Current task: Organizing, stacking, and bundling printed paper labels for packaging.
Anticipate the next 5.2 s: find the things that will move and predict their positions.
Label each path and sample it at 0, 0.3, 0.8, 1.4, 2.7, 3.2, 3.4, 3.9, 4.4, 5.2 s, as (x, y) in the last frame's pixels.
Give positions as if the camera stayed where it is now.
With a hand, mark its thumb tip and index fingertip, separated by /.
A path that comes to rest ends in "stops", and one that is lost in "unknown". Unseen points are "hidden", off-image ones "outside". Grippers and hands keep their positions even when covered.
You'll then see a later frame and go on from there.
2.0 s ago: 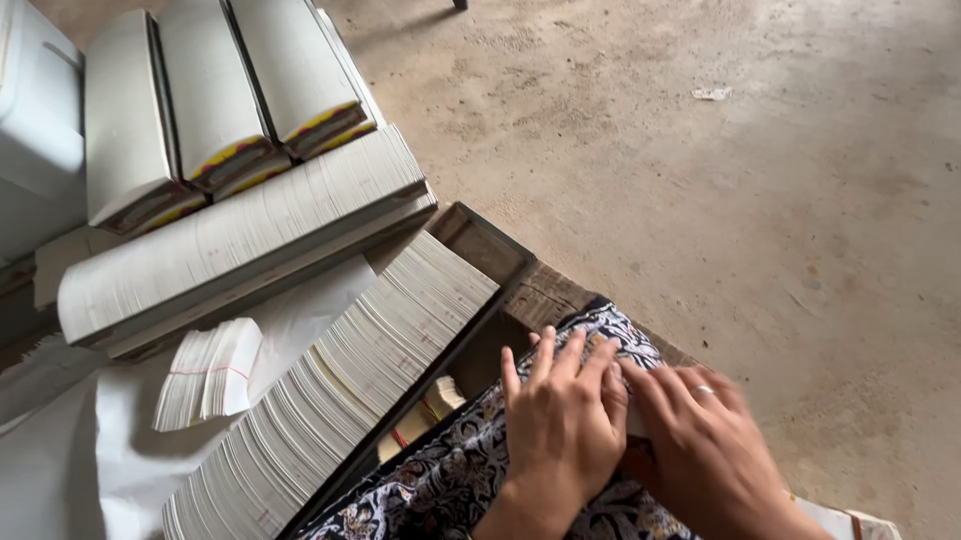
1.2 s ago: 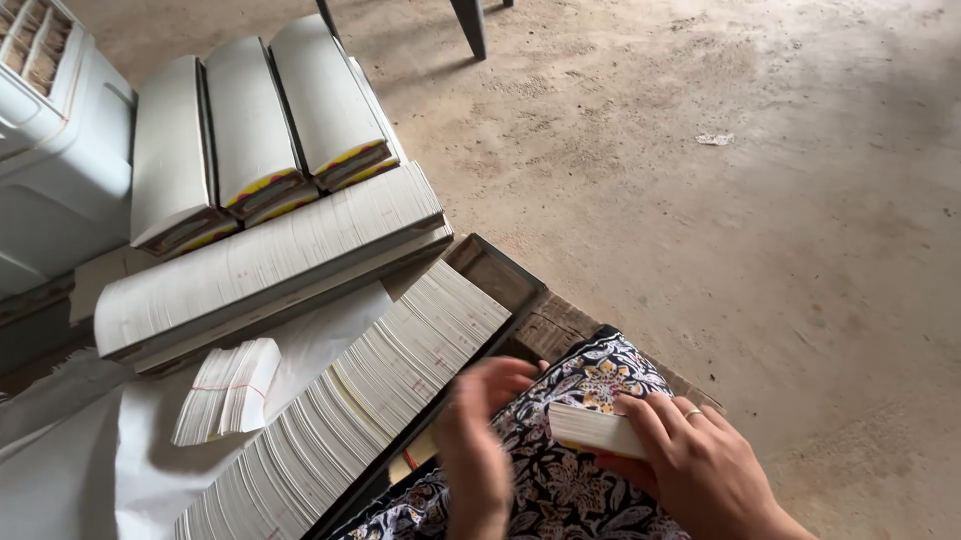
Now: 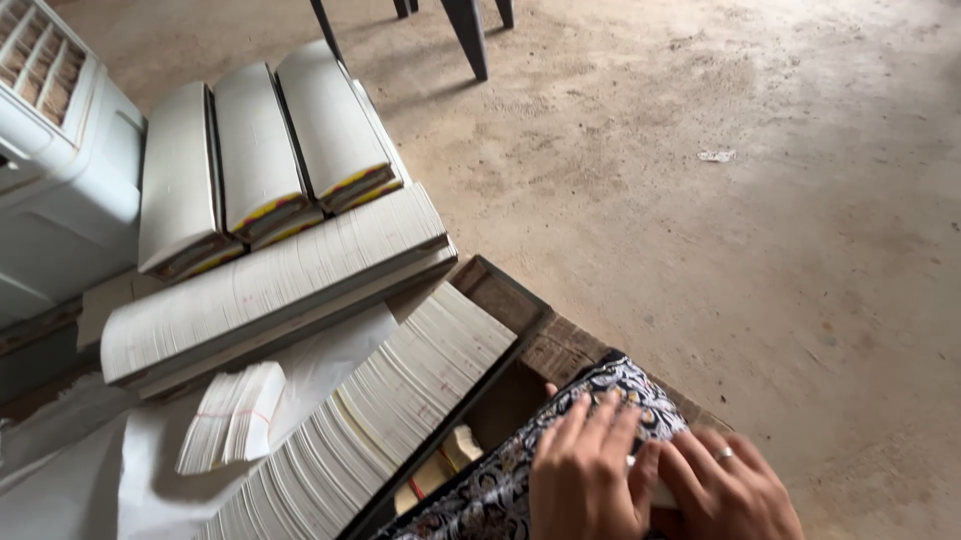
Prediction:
stack of white-edged paper labels: (658, 483) (661, 490) (632, 461) (472, 290) (492, 310) (502, 304) (499, 305) (498, 299) hidden hidden
left hand: (655, 435)/(627, 405) (633, 436)/(626, 408) (571, 459)/(601, 424) (374, 481)/(353, 442) (436, 456)/(425, 426) (535, 337)/(470, 292) (531, 330)/(474, 286) (479, 290)/(443, 259) (525, 328)/(474, 272) (523, 321)/(491, 280)
right hand: (647, 480)/(658, 441) (656, 488)/(662, 443) (655, 500)/(650, 429) (488, 298)/(492, 291) (461, 290)/(475, 277) (478, 278)/(468, 270) (475, 278)/(464, 268) (468, 282)/(466, 266) (484, 261)/(482, 246) (487, 259)/(496, 232)

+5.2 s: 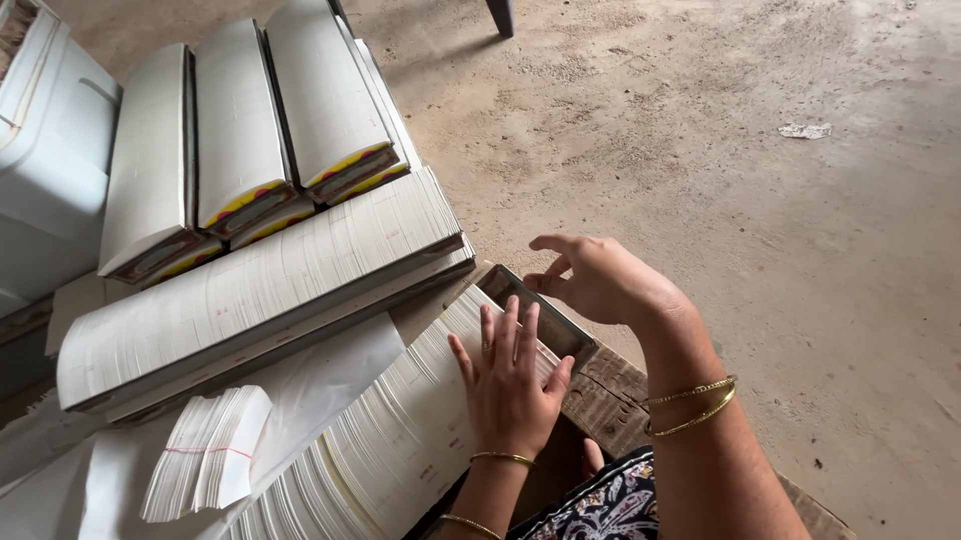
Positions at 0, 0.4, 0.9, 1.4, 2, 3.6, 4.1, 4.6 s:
left hand: (571, 360)/(529, 304) (573, 363)/(524, 301) outside outside outside unknown
right hand: (526, 282)/(535, 242) (535, 303)/(522, 291) unknown

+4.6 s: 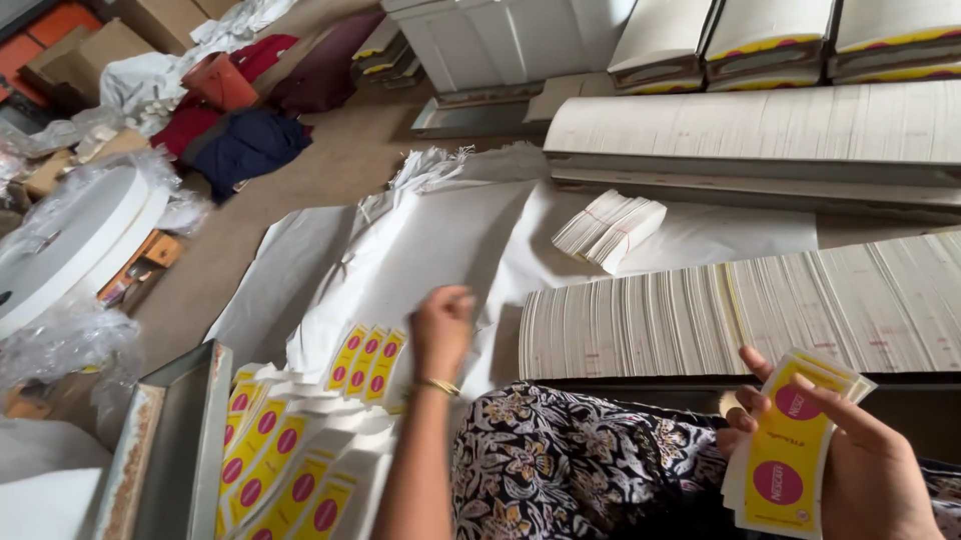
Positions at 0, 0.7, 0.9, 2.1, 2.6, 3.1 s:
stack of yellow and pink labels: (793, 445) (765, 435) (722, 441) (676, 525) (742, 477) (718, 491)
small bunch of yellow and pink labels: (459, 352) (448, 309) (622, 392) hidden hidden hidden
left hand: (473, 303)/(471, 300) (449, 298)/(444, 290) (602, 351)/(599, 338) (671, 483)/(675, 421) (415, 327)/(420, 310) (366, 349)/(388, 323)
right hand: (794, 383)/(753, 369) (778, 376)/(727, 357) (756, 382)/(695, 376) (659, 538)/(640, 521) (696, 472)/(672, 448) (672, 463)/(665, 451)

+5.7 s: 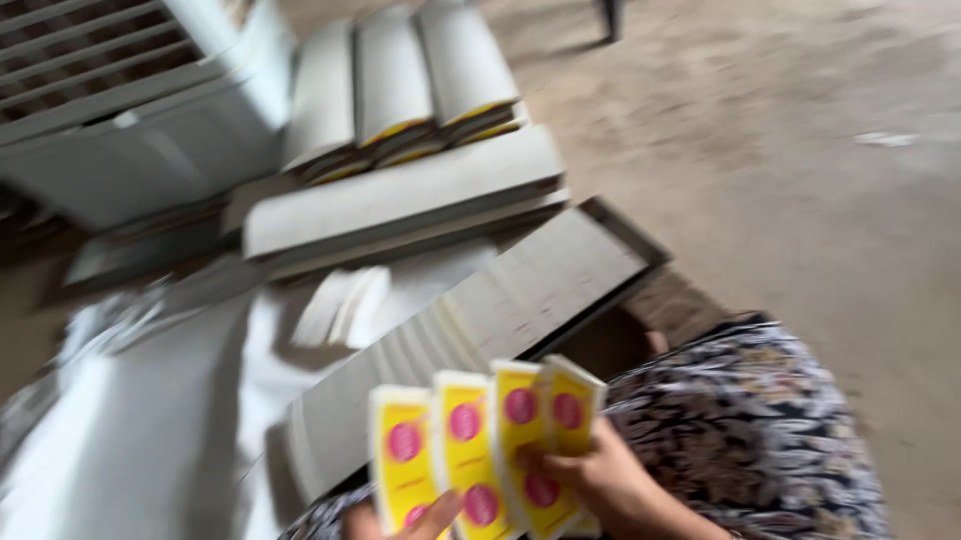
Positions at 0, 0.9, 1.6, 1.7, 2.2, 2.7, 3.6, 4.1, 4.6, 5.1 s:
stack of yellow and pink labels: (568, 435) (559, 451) (552, 446) (555, 446) (544, 453) (545, 450) hidden hidden (587, 458) (519, 412)
fanned bunch of yellow and pink labels: (466, 457) (449, 456) (463, 453) (454, 452) (475, 446) (482, 431) hidden hidden hidden hidden
left hand: (448, 499)/(450, 474) (433, 498)/(428, 474) (479, 475)/(469, 448) (469, 475)/(460, 448) (469, 457)/(459, 467) (472, 465)/(464, 476) (456, 464)/(464, 440) outside/(542, 511) (249, 518)/(238, 480) outside
right hand: (517, 475)/(508, 441) (511, 463)/(510, 424) (529, 437)/(499, 441) (533, 424)/(511, 428) (531, 426)/(517, 424) (530, 415)/(511, 418) unknown

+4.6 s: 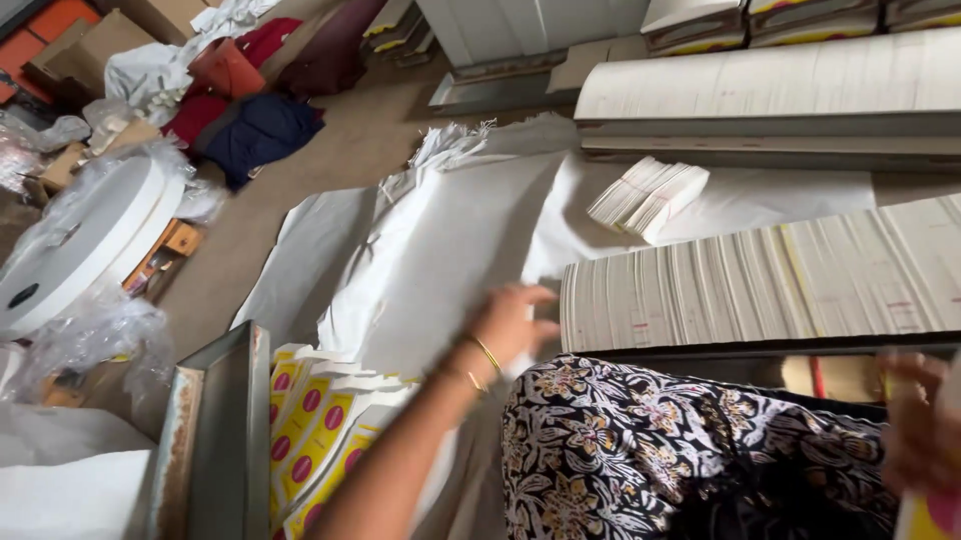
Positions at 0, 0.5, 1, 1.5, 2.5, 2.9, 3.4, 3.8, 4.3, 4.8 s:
stack of yellow and pink labels: (939, 480) (843, 382) (825, 376) (865, 384) outside outside outside outside outside outside
thin bunch of yellow and pink labels: hidden (452, 383) (449, 379) (593, 270) hidden hidden hidden hidden hidden hidden
left hand: (558, 331)/(553, 300) (446, 391)/(463, 365) (449, 369)/(453, 354) (562, 299)/(541, 268) (793, 406)/(764, 379) (911, 422)/(888, 369) outside outside outside outside
right hand: outside/(929, 355) (816, 342)/(808, 330) (789, 350)/(778, 337) (862, 346)/(813, 326) (940, 405)/(923, 354) outside unknown

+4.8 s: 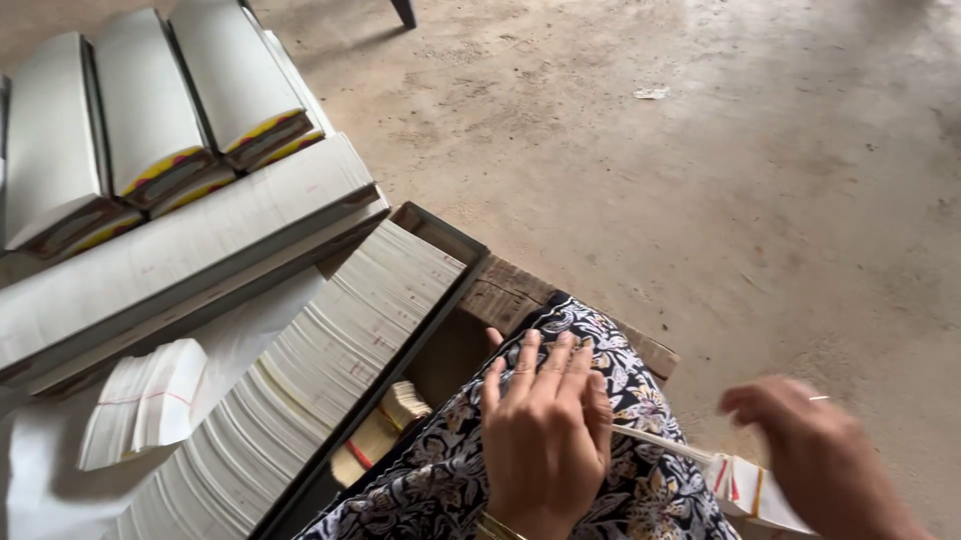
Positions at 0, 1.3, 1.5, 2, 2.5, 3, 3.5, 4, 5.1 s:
stack of yellow and pink labels: (653, 441) (595, 416) (595, 410) (564, 393) (573, 371) (413, 214) (428, 242) (452, 234) hidden
left hand: (596, 375)/(586, 350) (568, 412)/(560, 399) (574, 405)/(559, 398) (521, 415)/(509, 362) (533, 362)/(544, 357) (329, 403)/(327, 393) (334, 413)/(335, 409) (422, 344)/(415, 333) outside
right hand: (738, 420)/(730, 404) (609, 408)/(600, 374) (595, 402)/(598, 376) (631, 410)/(601, 367) (626, 376)/(607, 365) (434, 208)/(433, 213) (429, 232)/(420, 234) (439, 223)/(427, 223) (254, 436)/(232, 443)

